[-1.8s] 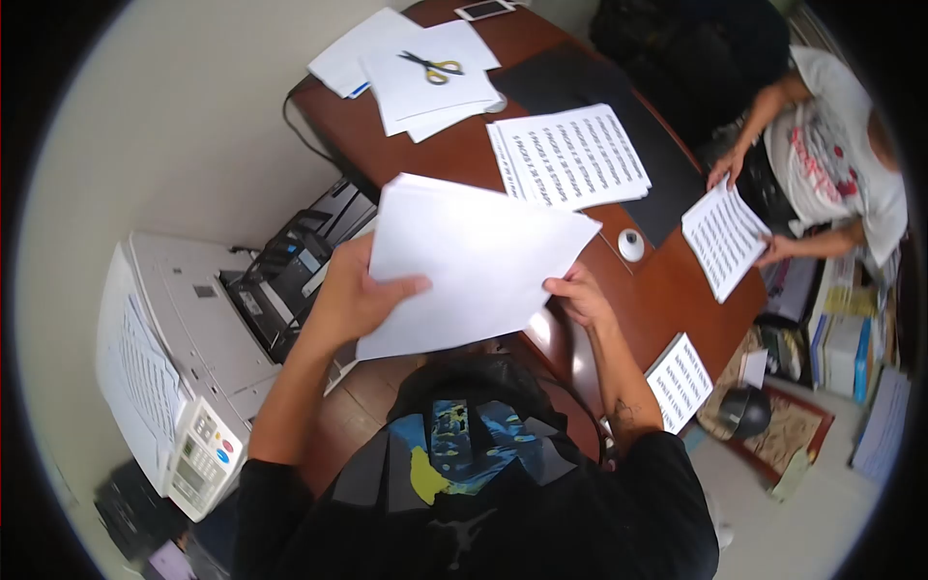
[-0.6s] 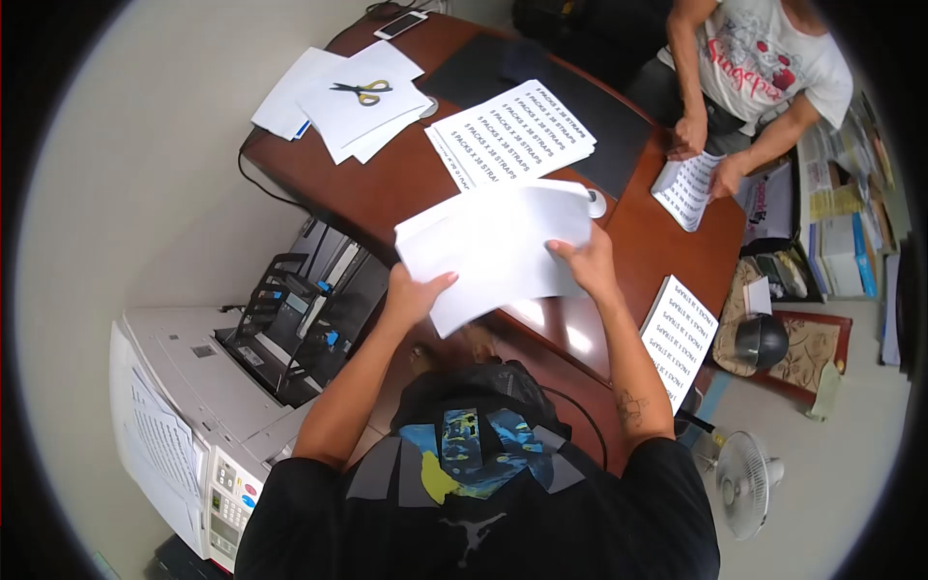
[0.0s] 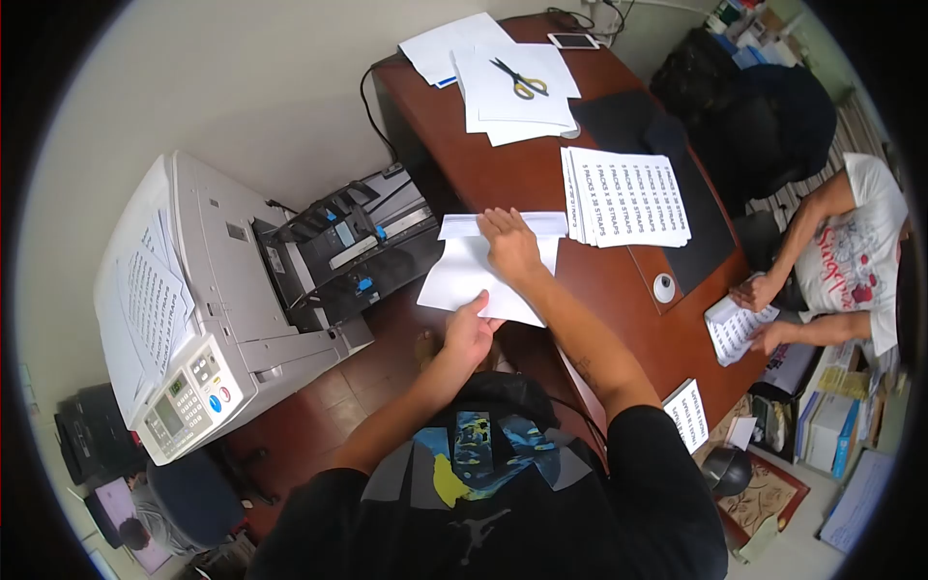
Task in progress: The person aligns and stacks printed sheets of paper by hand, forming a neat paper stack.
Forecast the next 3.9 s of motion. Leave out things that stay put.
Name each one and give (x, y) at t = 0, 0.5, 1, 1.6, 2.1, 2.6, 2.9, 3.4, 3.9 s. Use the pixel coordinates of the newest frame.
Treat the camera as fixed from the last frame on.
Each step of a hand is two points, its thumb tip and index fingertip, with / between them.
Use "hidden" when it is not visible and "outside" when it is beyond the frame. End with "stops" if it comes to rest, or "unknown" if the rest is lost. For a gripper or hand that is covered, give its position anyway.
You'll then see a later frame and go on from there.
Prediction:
stack of white paper: (490, 268) (494, 249) (475, 285) (529, 301) (546, 298) (531, 289) (536, 294) (551, 288) (563, 287)
left hand: (484, 292)/(485, 285) (489, 293)/(487, 282) (427, 318)/(437, 297) (494, 284)/(487, 280) (529, 311)/(520, 261) (554, 345)/(552, 289) (488, 271)/(448, 229) (500, 292)/(498, 274) (517, 302)/(516, 287)
right hand: (497, 230)/(485, 218) (527, 258)/(526, 248) (566, 234)/(536, 266) (576, 319)/(574, 313) (565, 321)/(566, 319) (568, 323)/(569, 319) (574, 321)/(573, 316) (595, 317)/(603, 299) (618, 306)/(628, 290)

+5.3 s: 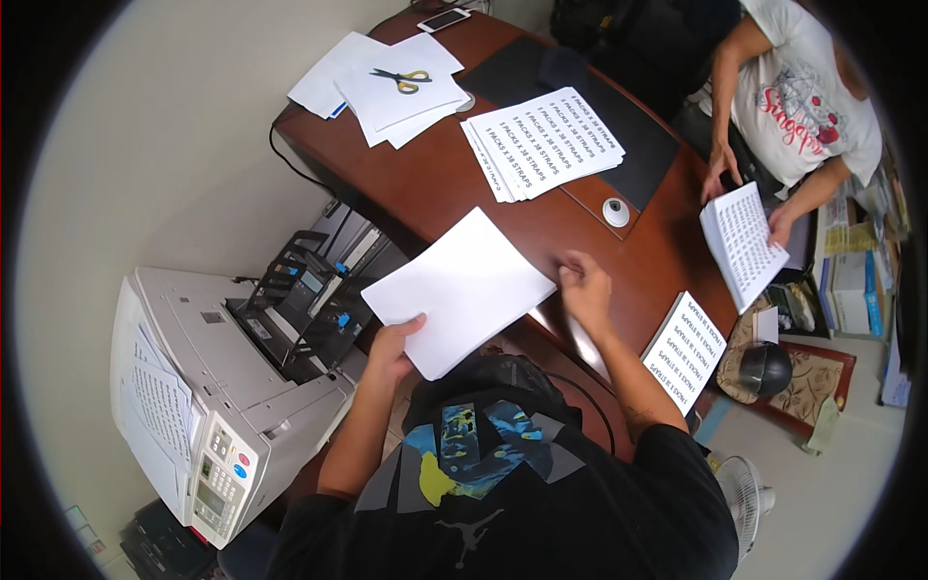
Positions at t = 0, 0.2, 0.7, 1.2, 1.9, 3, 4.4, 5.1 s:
stack of white paper: (458, 290) (450, 296) (457, 310) (520, 295) (515, 267) (509, 262) (502, 286) (517, 298)
left hand: (423, 316)/(422, 304) (403, 311)/(408, 299) (383, 325)/(400, 309) (439, 307)/(461, 314) (469, 286)/(466, 274) (462, 281)/(465, 266) (493, 316)/(494, 298) (504, 331)/(513, 315)
right hand: (566, 276)/(567, 255) (570, 294)/(580, 249) (533, 288)/(546, 244) (577, 283)/(577, 269) (571, 270)/(578, 260) (614, 246)/(619, 250) (547, 309)/(563, 284) (503, 331)/(538, 313)

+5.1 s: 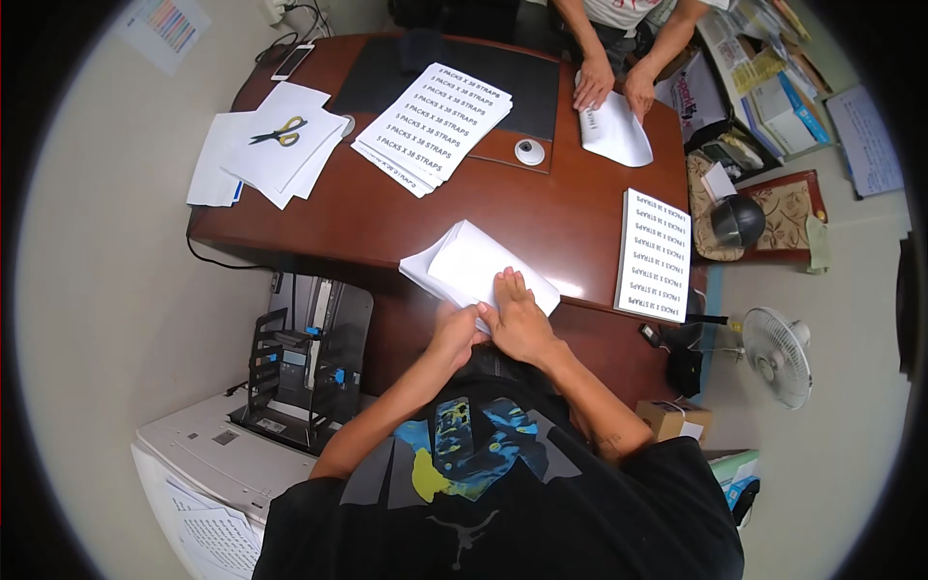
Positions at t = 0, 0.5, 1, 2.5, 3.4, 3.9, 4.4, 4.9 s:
stack of white paper: (478, 273) (485, 261) (487, 266) (473, 245) (472, 240) (472, 239) (470, 256) (479, 254)
left hand: (482, 307)/(483, 289) (481, 308)/(479, 297) (480, 311)/(479, 299) (465, 269)/(422, 235) (469, 255)/(453, 221) (454, 231)/(423, 212) (406, 268)/(393, 267) (439, 271)/(426, 263)
right hand: (482, 308)/(504, 275) (480, 313)/(502, 282) (480, 323)/(492, 298) (499, 254)/(515, 207) (486, 245)/(490, 211) (484, 221)/(495, 195) (522, 224)/(533, 209) (461, 250)/(477, 195)

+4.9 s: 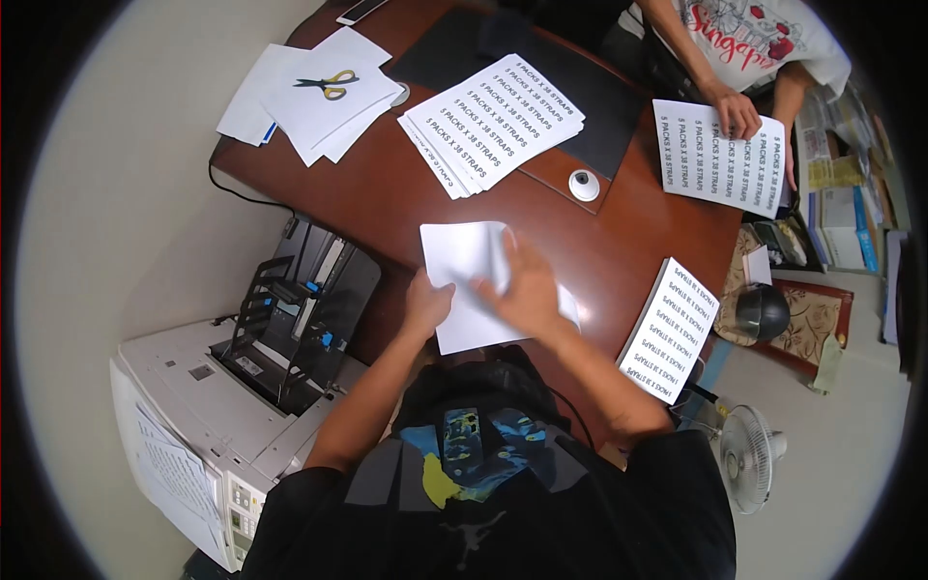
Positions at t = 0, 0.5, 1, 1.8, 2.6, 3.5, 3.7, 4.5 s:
left hand: (450, 286)/(440, 271) (446, 285)/(439, 272) (512, 282)/(501, 230) (448, 306)/(443, 287) (430, 261)/(424, 257) (442, 301)/(442, 267) (444, 271)/(444, 274) (451, 260)/(454, 271)
right hand: (476, 282)/(512, 228) (548, 237)/(560, 212) (541, 269)/(554, 253) (538, 280)/(556, 255) (540, 286)/(551, 261) (549, 280)/(541, 277) (556, 289)/(559, 270) (563, 306)/(557, 270)

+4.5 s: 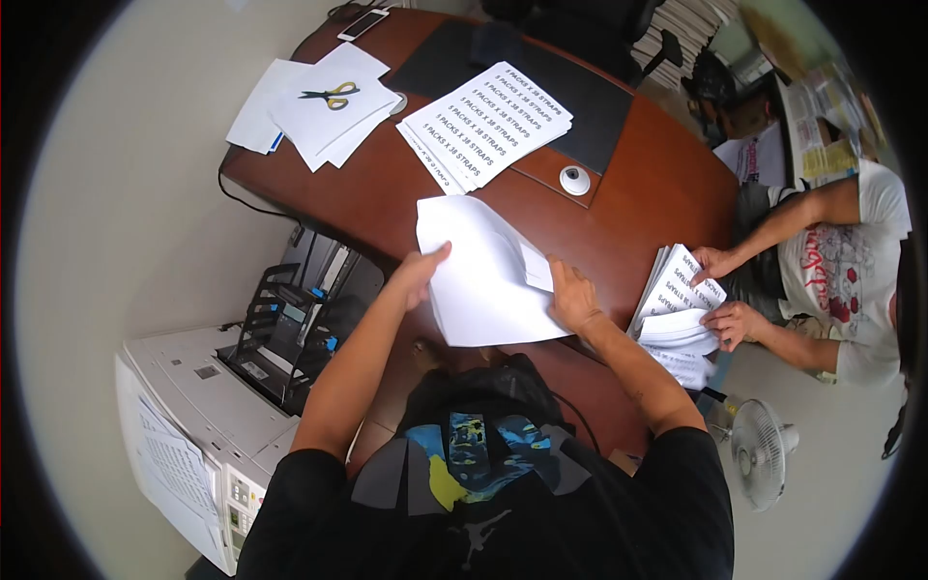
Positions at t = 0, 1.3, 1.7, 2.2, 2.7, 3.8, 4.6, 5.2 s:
stack of white paper: (490, 275) (498, 276) (518, 222) (510, 248) (504, 302) (515, 321) (505, 310) (510, 307)
left hand: (446, 252)/(450, 264) (431, 268)/(443, 262) (434, 263)/(434, 236) (446, 255)/(435, 233) (433, 310)/(449, 300) (454, 330)/(447, 310) (465, 294)/(460, 285) (462, 277)/(463, 288)
right hand: (557, 295)/(550, 260) (554, 271)/(553, 270) (576, 269)/(581, 252) (569, 253)/(579, 238) (573, 369)/(551, 358) (545, 319)/(545, 308) (561, 318)/(559, 291) (558, 299)/(568, 304)

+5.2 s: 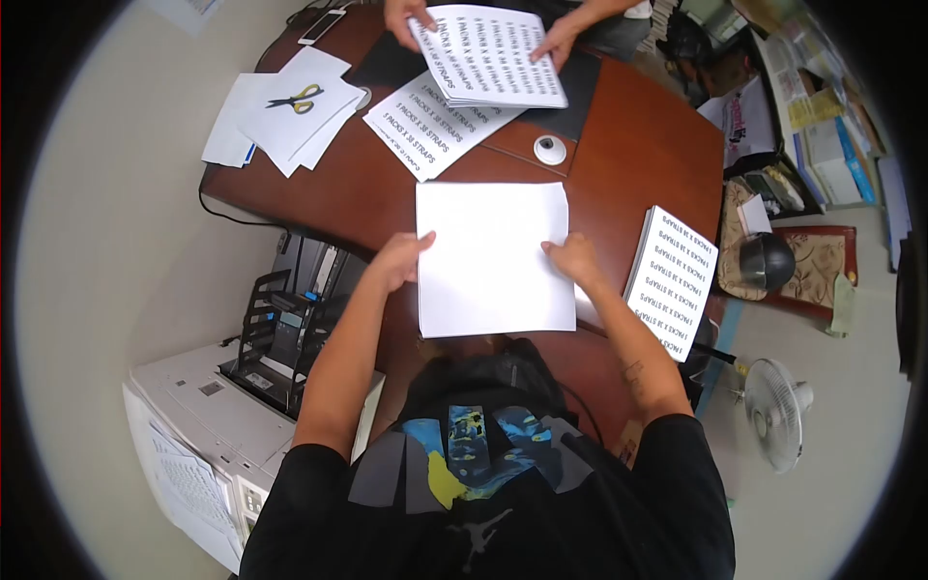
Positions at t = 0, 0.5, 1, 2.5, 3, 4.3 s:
stack of white paper: (493, 258) (489, 246) (485, 241) (483, 240) (486, 201) (492, 204)
left hand: (437, 233)/(442, 246) (427, 234)/(433, 235) (438, 256)/(421, 239) (430, 236)/(418, 237) (412, 214)/(420, 210) (438, 225)/(434, 209)
right hand: (542, 241)/(555, 248) (543, 245)/(540, 249) (545, 261)/(546, 237) (539, 231)/(551, 226) (554, 214)/(551, 206) (545, 215)/(549, 209)

